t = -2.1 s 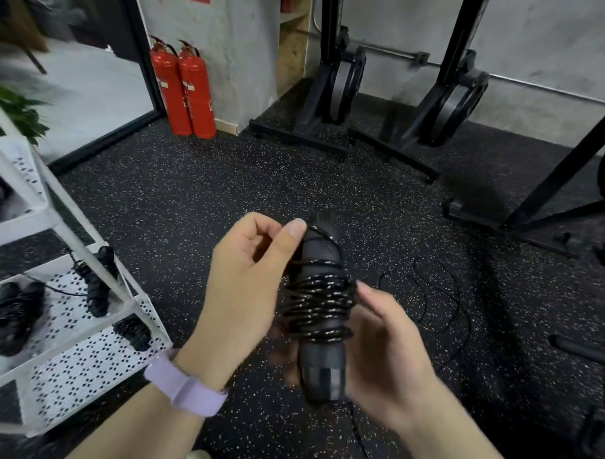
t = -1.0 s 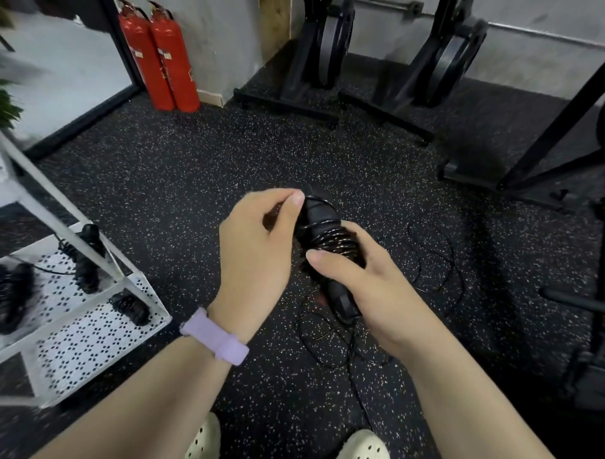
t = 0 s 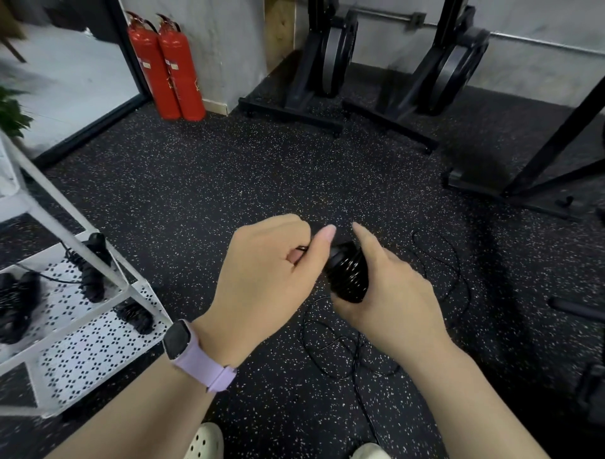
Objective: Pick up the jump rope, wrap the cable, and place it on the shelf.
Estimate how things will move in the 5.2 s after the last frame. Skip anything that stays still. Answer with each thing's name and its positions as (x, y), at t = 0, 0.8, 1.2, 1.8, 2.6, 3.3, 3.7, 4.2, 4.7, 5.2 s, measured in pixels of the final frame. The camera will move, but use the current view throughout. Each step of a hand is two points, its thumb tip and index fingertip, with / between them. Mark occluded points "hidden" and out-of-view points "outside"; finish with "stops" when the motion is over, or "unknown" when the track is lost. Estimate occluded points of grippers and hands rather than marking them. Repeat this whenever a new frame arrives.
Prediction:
black jump rope: (346, 270) (333, 276) (319, 270) (302, 281) (322, 273) (324, 288) (312, 278) (311, 251) (328, 244) (340, 242)
left hand: (327, 221)/(291, 265) (290, 221)/(277, 245) (273, 205)/(286, 200) (259, 205)/(295, 222) (295, 215)/(337, 235) (314, 240)/(325, 243) (306, 234)/(331, 234) (261, 214)/(304, 264) (320, 249)/(313, 239) (269, 215)/(277, 207)
right hand: (326, 289)/(352, 210) (313, 314)/(308, 269) (297, 309)/(297, 267) (275, 329)/(277, 266) (327, 243)/(311, 230) (329, 241)/(325, 259) (320, 235)/(311, 245) (308, 236)/(302, 220) (355, 222)/(341, 191) (342, 223)/(354, 201)

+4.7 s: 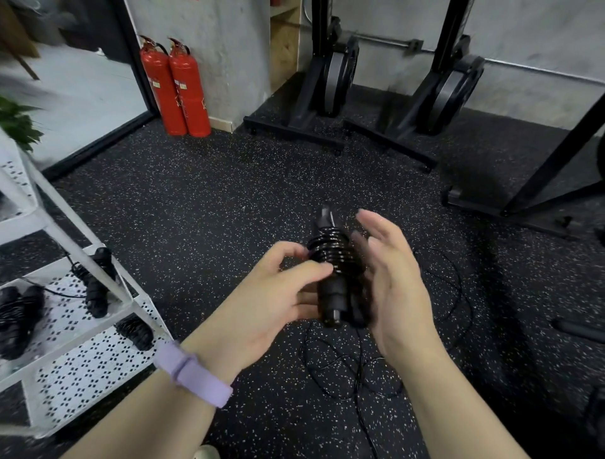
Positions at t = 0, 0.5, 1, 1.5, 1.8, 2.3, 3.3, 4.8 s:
black jump rope: (337, 265) (353, 262) (328, 255) (282, 256) (180, 272) outside (85, 375) (98, 370)
left hand: (329, 270)/(321, 259) (280, 236)/(287, 228) (313, 247)/(316, 239) (289, 250)/(289, 242) (238, 271)/(228, 251) (70, 313)/(69, 283) (110, 366)/(100, 371) (233, 318)/(244, 311)
right hand: (363, 244)/(350, 214) (350, 245)/(361, 223) (346, 248)/(346, 216) (310, 242)/(320, 217) (258, 248)/(250, 226) (73, 284)/(60, 259) (128, 381)/(124, 355) (305, 327)/(280, 308)

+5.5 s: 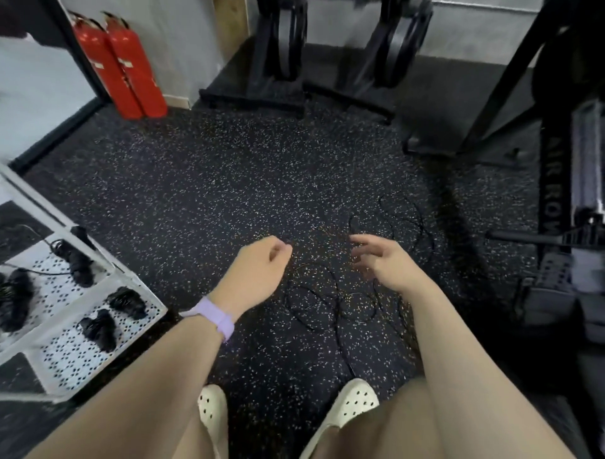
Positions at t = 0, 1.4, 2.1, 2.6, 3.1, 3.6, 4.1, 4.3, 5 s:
black jump rope: (336, 308) (336, 308) (336, 308) (349, 343) (336, 271) (298, 228) (295, 251) (291, 264) (276, 217)
left hand: (289, 244)/(293, 251) (352, 283)/(358, 280) (335, 362)/(354, 355) (352, 331)/(346, 324) (320, 243)/(316, 244) (282, 241)/(291, 246) (282, 232)/(282, 249) (268, 223)/(272, 239) (146, 208)/(158, 205)
right hand: (366, 255)/(348, 237) (445, 352)/(432, 337) (396, 376)/(387, 368) (350, 345)/(350, 353) (340, 273)/(342, 287) (292, 189)/(275, 197) (291, 206)/(273, 208) (302, 210)/(288, 221) (364, 194)/(352, 199)

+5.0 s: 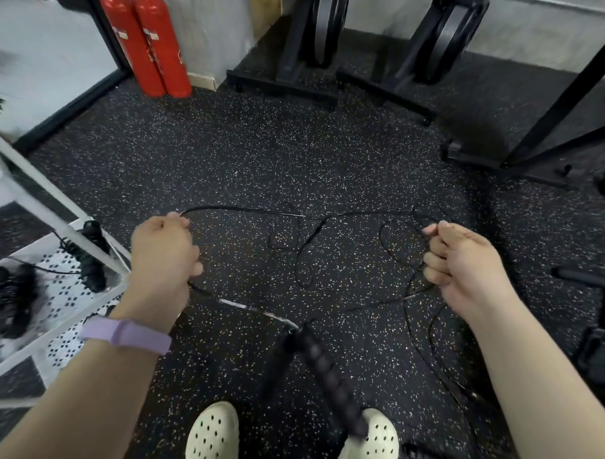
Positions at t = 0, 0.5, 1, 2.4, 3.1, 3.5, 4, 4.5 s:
black jump rope: (317, 232) (309, 231) (320, 231) (370, 258) (379, 302) (396, 296) (411, 287) (314, 303)
left hand: (174, 220)/(189, 218) (152, 208)/(165, 213) (163, 218)/(175, 210) (357, 236)/(356, 267) (316, 219)/(325, 205) (326, 210)/(337, 188) (403, 253)/(407, 270) (330, 234)/(322, 274)
right hand: (441, 224)/(428, 231) (446, 229)/(428, 240) (452, 235)/(439, 239) (368, 241)/(360, 265) (439, 321)/(430, 346) (417, 299)/(407, 322) (406, 220)/(387, 211) (382, 193)/(358, 200)

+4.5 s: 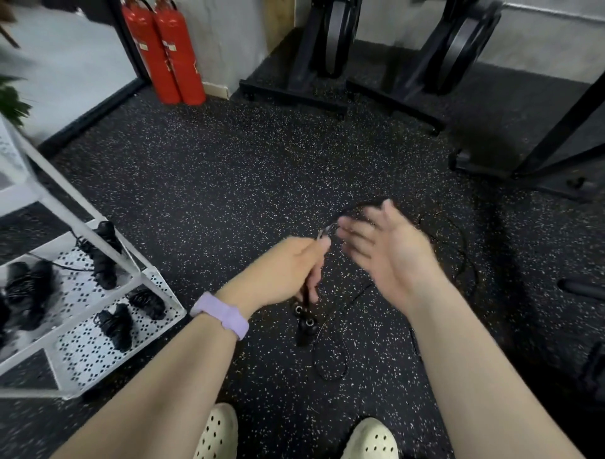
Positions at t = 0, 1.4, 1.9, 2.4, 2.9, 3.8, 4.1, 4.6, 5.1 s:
black jump rope: (307, 303) (327, 251) (325, 247) (341, 247) (353, 264) (388, 223) (421, 224) (338, 292) (327, 273)
left hand: (328, 239)/(319, 277) (348, 231)/(357, 234) (342, 206)/(352, 228) (350, 203)/(363, 241) (265, 175)/(302, 181) (326, 227)/(322, 261) (316, 237)/(292, 276) (338, 252)/(307, 267) (301, 263)/(297, 275)
right hand: (380, 201)/(357, 207) (331, 223)/(307, 232) (320, 239)/(304, 227) (321, 254)/(307, 231) (340, 282)/(288, 266) (366, 224)/(357, 207) (394, 226)/(393, 213) (350, 321)/(348, 315) (330, 310)/(321, 292)

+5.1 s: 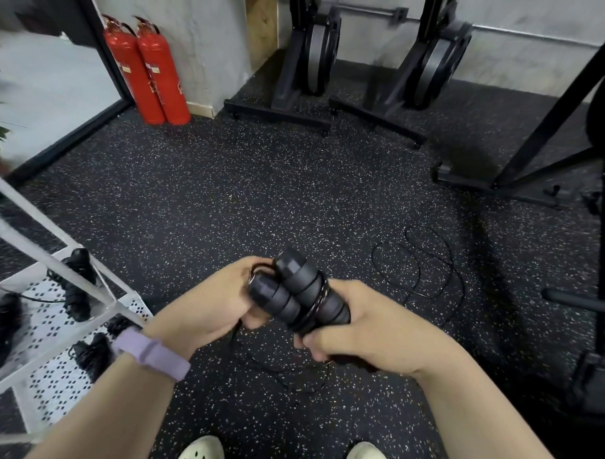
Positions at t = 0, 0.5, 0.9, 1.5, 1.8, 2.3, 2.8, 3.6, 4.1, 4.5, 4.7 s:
black jump rope: (304, 301) (334, 272) (332, 273) (392, 248) (347, 281) (323, 299) (326, 277) (419, 230) (361, 273) (292, 359) (279, 357)
left hand: (280, 290)/(275, 304) (300, 254)/(301, 285) (296, 265)/(293, 286) (282, 256)/(266, 293) (301, 258)/(290, 277) (286, 291)/(284, 307) (289, 269)/(295, 282) (268, 231)/(265, 279) (304, 245)/(261, 283) (284, 240)/(243, 281) (269, 234)/(235, 274)
right hand: (307, 343)/(297, 323) (314, 292)/(314, 277) (315, 296)/(302, 273) (362, 265)/(371, 239) (365, 305)/(344, 288) (323, 348)/(311, 328) (317, 312)/(302, 268) (389, 243)/(404, 218) (359, 302)/(351, 268) (326, 380)/(284, 346) (307, 389)/(261, 358)

